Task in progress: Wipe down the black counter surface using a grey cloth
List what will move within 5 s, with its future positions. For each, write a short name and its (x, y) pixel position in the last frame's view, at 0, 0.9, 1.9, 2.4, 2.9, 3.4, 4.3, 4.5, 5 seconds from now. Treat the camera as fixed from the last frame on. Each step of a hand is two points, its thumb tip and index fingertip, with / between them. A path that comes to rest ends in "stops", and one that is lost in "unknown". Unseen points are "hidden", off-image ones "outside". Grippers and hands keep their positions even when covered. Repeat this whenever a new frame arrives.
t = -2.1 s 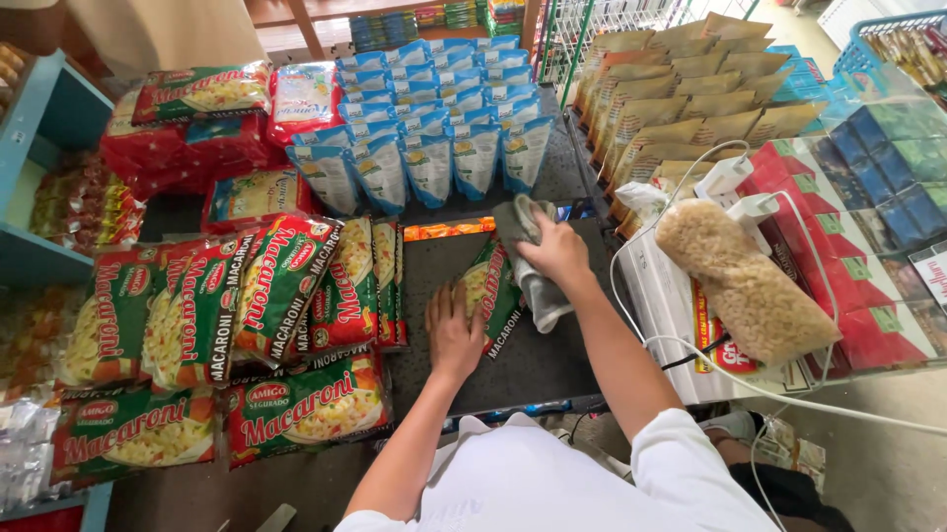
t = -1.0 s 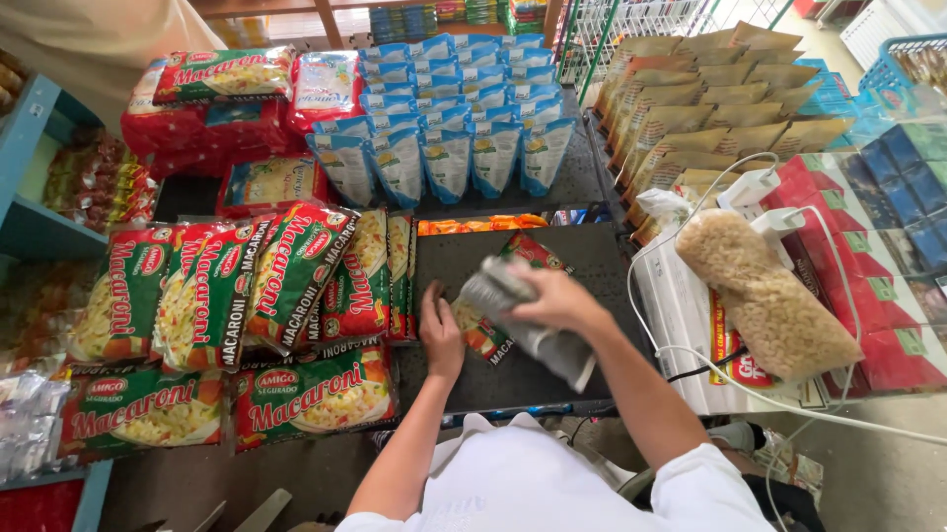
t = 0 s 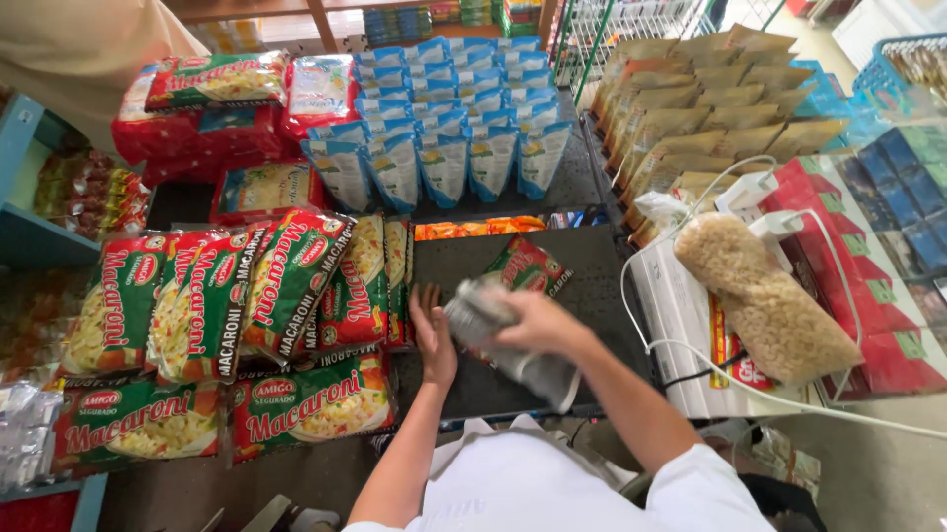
grey cloth: (511, 340) (570, 301) (510, 265) (508, 250) (542, 249) (587, 336) (578, 278) (604, 311) (594, 298)
green and red macaroni packet: (512, 290) (506, 279) (473, 261) stops
left hand: (433, 307)/(414, 284) (519, 337)/(522, 318) (491, 327)/(450, 284) (496, 326)/(448, 291) (503, 334)/(452, 291) (516, 325)/(489, 270) (515, 317)/(491, 271) (508, 315)/(487, 274) (485, 312)/(476, 268)
right hand: (489, 343)/(480, 299) (552, 301)/(604, 272) (489, 269)/(496, 230) (494, 254)/(498, 215) (526, 237)/(547, 202) (576, 328)/(596, 289) (562, 279)/(567, 237) (587, 313)/(599, 268) (579, 295)/(592, 254)

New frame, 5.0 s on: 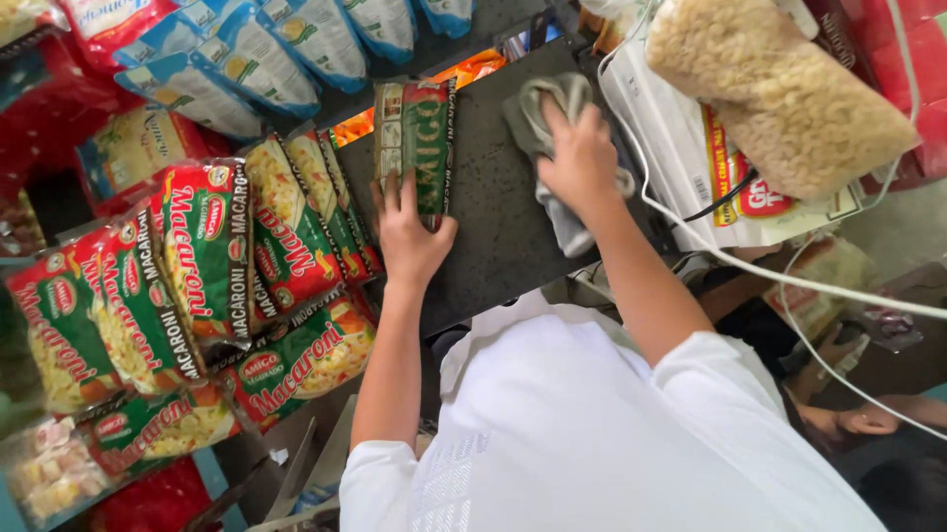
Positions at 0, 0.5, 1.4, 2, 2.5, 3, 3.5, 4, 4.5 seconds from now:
grey cloth: (562, 155) (603, 238) (523, 190) (552, 196) (515, 232) outside (329, 321) (425, 282) (446, 251)
left hand: (440, 217)/(410, 169) (458, 227)/(434, 178) (543, 209)/(547, 143) (602, 259)/(629, 240) (516, 221)/(481, 169) outside (322, 299)/(265, 272) (414, 263)/(373, 213) (460, 203)/(390, 146)
right hand: (545, 158)/(546, 98) (582, 243)/(608, 180) (556, 334)/(553, 287) (553, 327)/(559, 321) (515, 306)/(529, 206) (439, 216)/(468, 145) (386, 243)/(387, 153) (490, 251)/(406, 138) (433, 285)/(444, 154)

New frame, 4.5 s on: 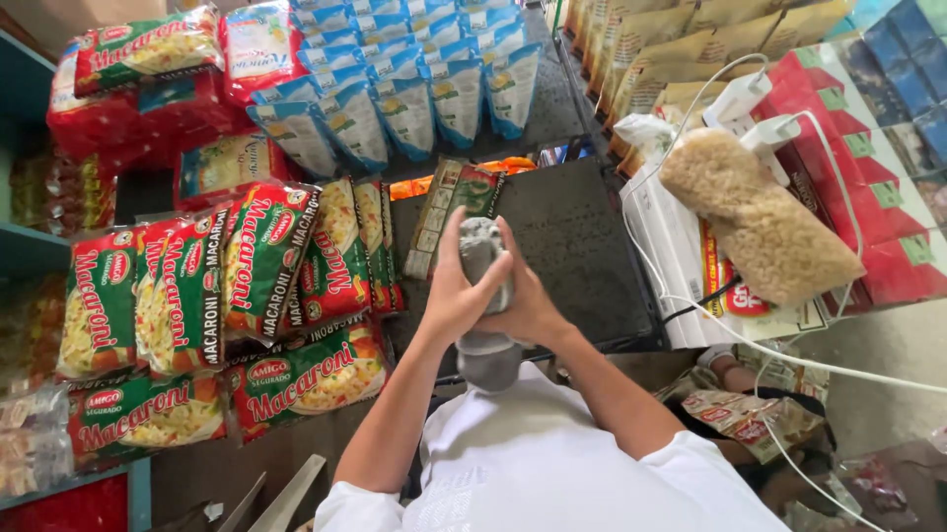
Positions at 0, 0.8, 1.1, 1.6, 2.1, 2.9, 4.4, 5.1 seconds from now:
grey cloth: (485, 296) (559, 296) (565, 288) (486, 258) (487, 250) (480, 245) (483, 239) (498, 244)
green and red macaroni packet: (451, 216) (456, 225) (460, 263) stops
left hand: (510, 255)/(462, 203) (416, 251)/(432, 243) (459, 293)/(434, 263) (493, 318)/(447, 276) (479, 311)/(439, 282) (449, 305)/(428, 295) (453, 310)/(437, 284) (487, 277)/(472, 231)
right hand: (466, 324)/(501, 219) (531, 307)/(533, 239) (546, 284)/(570, 213) (470, 248)/(460, 197) (474, 242)/(455, 193) (461, 251)/(453, 186) (460, 249)/(464, 180) (472, 239)/(489, 174)

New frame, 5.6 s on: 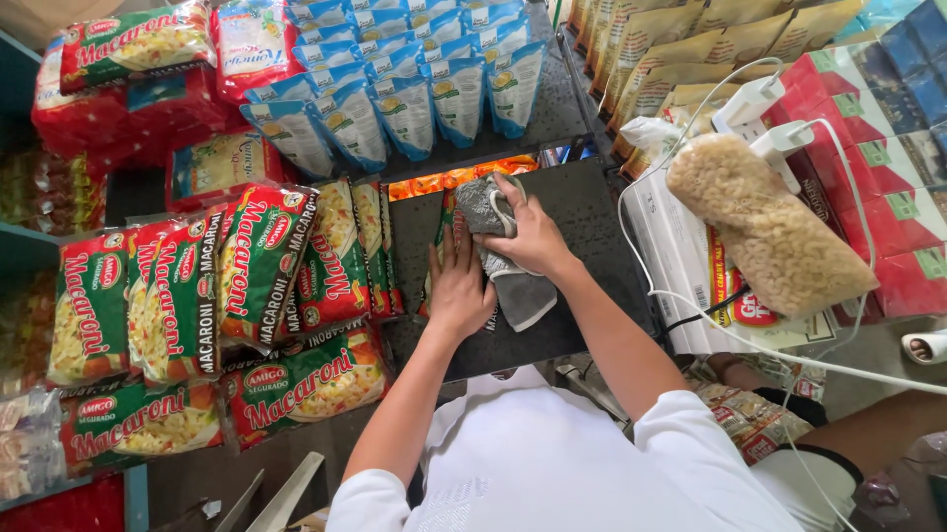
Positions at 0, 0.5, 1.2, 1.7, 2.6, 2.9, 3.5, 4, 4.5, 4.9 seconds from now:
left hand: (491, 284)/(475, 234) (487, 281)/(475, 237) (486, 280)/(476, 239) (486, 288)/(459, 232) (499, 275)/(471, 229) (465, 283)/(463, 264) (460, 272)/(450, 223) (460, 265)/(441, 223) (531, 225)/(516, 183) (531, 220)/(517, 181)
right hand: (476, 244)/(497, 176) (473, 245)/(494, 174) (473, 246)/(498, 176) (479, 240)/(505, 176) (536, 226)/(533, 216) (520, 254)/(536, 263) (516, 217)/(542, 179) (493, 258)/(506, 228) outside outside

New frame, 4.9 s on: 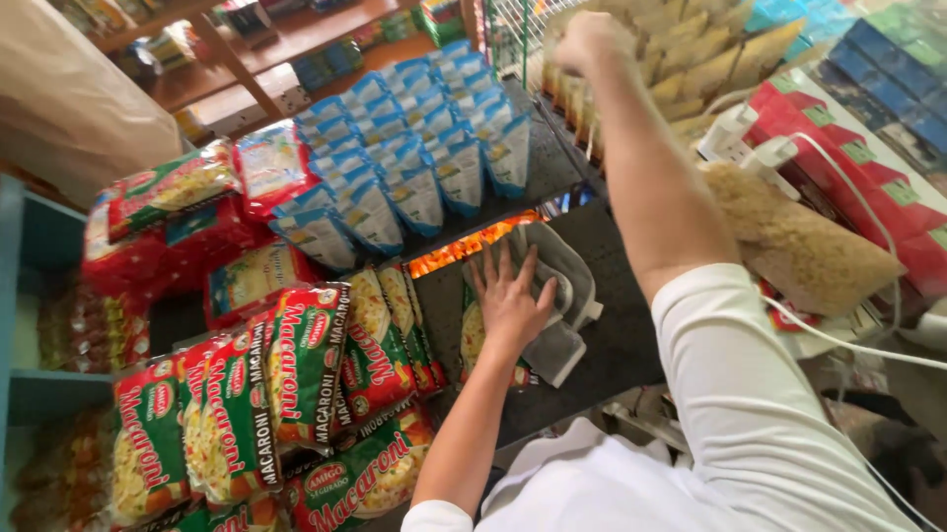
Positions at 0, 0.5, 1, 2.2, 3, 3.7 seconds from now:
grey cloth: (547, 299) (554, 290) (538, 286) (539, 280) (537, 287) (546, 286)
left hand: (555, 280)/(534, 246) (483, 296)/(507, 263) (490, 351)/(494, 327) (491, 331)/(494, 306) (499, 317)/(506, 307) (510, 325)/(502, 293)
right hand: (559, 48)/(579, 50) (508, 298)/(512, 267) (541, 344)/(532, 324) (599, 412)/(622, 407) (563, 419)/(569, 385) (517, 343)/(508, 300)

